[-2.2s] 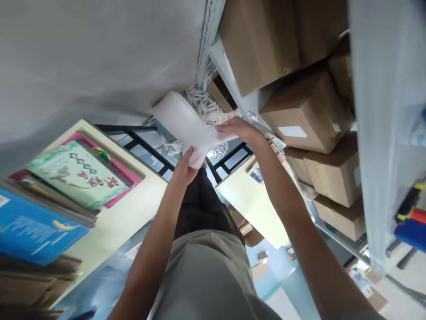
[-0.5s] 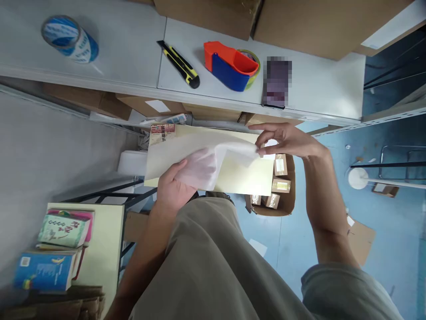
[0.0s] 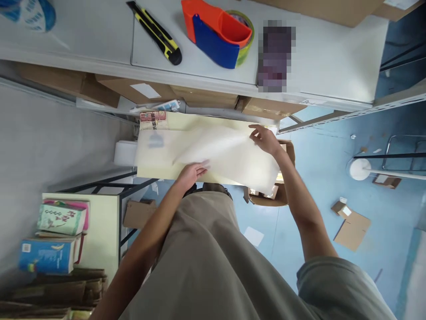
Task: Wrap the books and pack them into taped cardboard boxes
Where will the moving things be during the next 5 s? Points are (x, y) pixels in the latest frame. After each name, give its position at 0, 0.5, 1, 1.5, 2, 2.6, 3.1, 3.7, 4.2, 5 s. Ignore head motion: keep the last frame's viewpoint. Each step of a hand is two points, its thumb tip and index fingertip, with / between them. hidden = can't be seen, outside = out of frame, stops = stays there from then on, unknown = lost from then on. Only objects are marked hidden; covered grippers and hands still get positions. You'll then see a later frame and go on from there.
white foam wrapping sheet: (216, 153) (197, 152) (195, 154) (192, 153) (204, 160) (201, 156) (201, 156) (202, 156) (203, 155) (206, 158)
book with pink and blue cover: (154, 129) (154, 129) (154, 129) (154, 129) (155, 110) (229, 164) (225, 158) stops
left hand: (203, 164)/(205, 162) (172, 157)/(165, 149) (168, 161)/(153, 146) (150, 124)/(146, 124) (150, 114)/(146, 111) (227, 156)/(223, 155) (223, 150)/(217, 149) (223, 157)/(218, 148) (219, 159)/(218, 147) (228, 170)/(223, 158)
right hand: (252, 137)/(248, 127) (239, 141)/(236, 138) (174, 153)/(173, 147) (163, 157)/(159, 148) (167, 163)/(162, 153) (235, 166)/(234, 168) (237, 166)/(235, 166) (243, 163)/(243, 165) (243, 164)/(242, 167) (233, 161)/(232, 166)

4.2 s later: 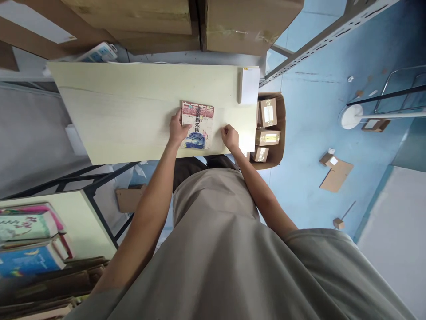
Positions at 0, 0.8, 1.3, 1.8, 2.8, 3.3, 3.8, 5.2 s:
white foam wrapping sheet: (160, 123) (167, 125) (167, 126) (172, 126) (165, 128) (167, 127) (169, 129) (139, 135)
book with pink and blue cover: (198, 125) (195, 125) (199, 125) (207, 122) (184, 125) (184, 125) (183, 127) (154, 135)
left hand: (191, 127)/(186, 111) (205, 139)/(195, 124) (207, 137)/(194, 120) (214, 147)/(213, 130) (173, 142)/(177, 143) (166, 138)/(165, 138) (166, 132)/(167, 133) (121, 133)/(127, 134)
right hand: (222, 128)/(222, 132) (209, 126)/(208, 133) (207, 123)/(213, 132) (208, 118)/(215, 127) (170, 110)/(163, 104) (190, 115)/(190, 106) (188, 127)/(194, 129) unknown

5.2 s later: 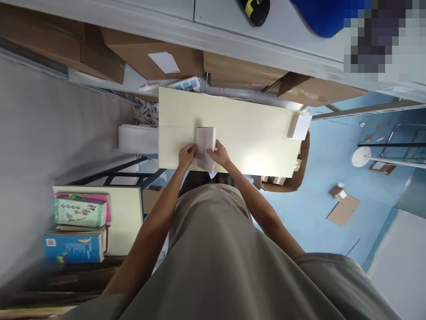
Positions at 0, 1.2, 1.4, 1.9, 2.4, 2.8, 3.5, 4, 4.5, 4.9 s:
white foam wrapping sheet: (202, 148) (248, 142) (252, 144) (255, 141) stops
book with pink and blue cover: (206, 148) (249, 141) (250, 143) stops
yellow and black utility knife: (256, 9) (256, 9) (256, 9) outside (246, 93) (251, 157) (246, 135) (245, 132) (244, 134) (243, 140)
left hand: (196, 146)/(196, 147) (254, 155)/(251, 146) (256, 146)/(252, 137) (249, 59)/(250, 37) (240, 115)/(237, 108) (248, 158)/(247, 158) (237, 147)/(240, 135) (238, 142)/(243, 130) stops

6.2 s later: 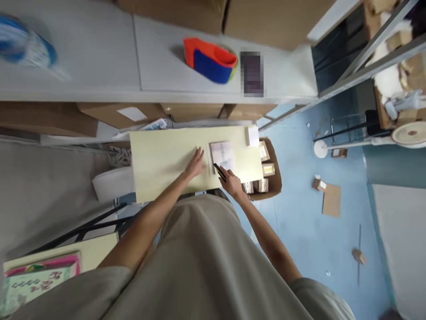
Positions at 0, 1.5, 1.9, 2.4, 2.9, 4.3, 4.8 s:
white foam wrapping sheet: (222, 156) (220, 158) (221, 159) (226, 155) (204, 162) (145, 150) (149, 152)
book with pink and blue cover: (222, 156) (219, 158) (221, 159) (228, 155) (206, 161) (145, 150) (149, 152)
yellow and black utility knife: (220, 172) (156, 59) stops
left hand: (209, 167)/(205, 149) (217, 170)/(216, 162) (219, 168)/(217, 161) (221, 157)/(217, 158) (184, 162)/(191, 164) (134, 160)/(133, 158) (119, 174)/(127, 171)
right hand: (221, 179)/(220, 166) (229, 155)/(230, 157) (227, 158)/(227, 157) (241, 155)/(233, 151) (212, 163)/(210, 155) (142, 150)/(153, 146) (140, 175)/(149, 169)

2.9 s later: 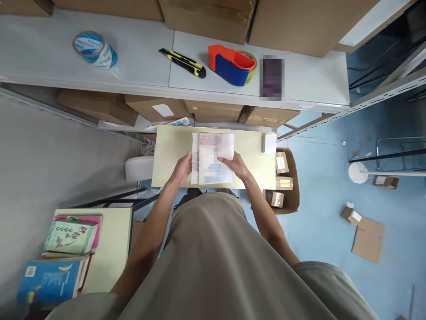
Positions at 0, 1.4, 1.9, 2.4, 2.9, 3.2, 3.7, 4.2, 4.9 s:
white foam wrapping sheet: (213, 158) (167, 141) (170, 143) stops
book with pink and blue cover: (215, 158) (167, 141) (170, 143) stops
left hand: (193, 153)/(200, 157) (155, 147)/(155, 146) (141, 156)/(148, 156) unknown
right hand: (219, 159)/(219, 152) (163, 140)/(173, 139) (156, 160)/(165, 157) (124, 203)/(133, 197) (68, 314)/(82, 295) outside outside outside outside

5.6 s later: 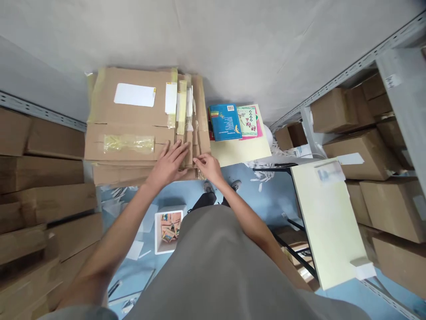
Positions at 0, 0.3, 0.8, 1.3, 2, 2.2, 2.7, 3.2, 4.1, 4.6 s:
folded cardboard box with torn labels: (190, 120) (190, 120) (190, 120) (190, 120) (202, 133) (199, 131) (199, 114) (273, 119) (360, 224) (376, 233)
bunch of flattened cardboard boxes: (135, 116) (135, 116) (130, 110) (132, 112) (154, 118) (151, 118) (104, 61) (140, 128) hidden hidden
left hand: (188, 168)/(193, 151) (187, 166)/(190, 149) (173, 156)/(178, 135) (171, 159)/(180, 140) (180, 166)/(195, 150) (171, 166)/(189, 145) (123, 155)/(108, 108) (208, 160)/(207, 139) (370, 193)/(360, 176) (399, 206)/(379, 198)
right hand: (193, 159)/(195, 161) (190, 164)/(191, 155) (188, 160)/(188, 155) (182, 152)/(184, 151) (195, 157)/(199, 151) (192, 155)/(194, 149) (232, 147)/(234, 137) (316, 176)/(309, 165) (423, 291)/(405, 278) outside/(419, 279)

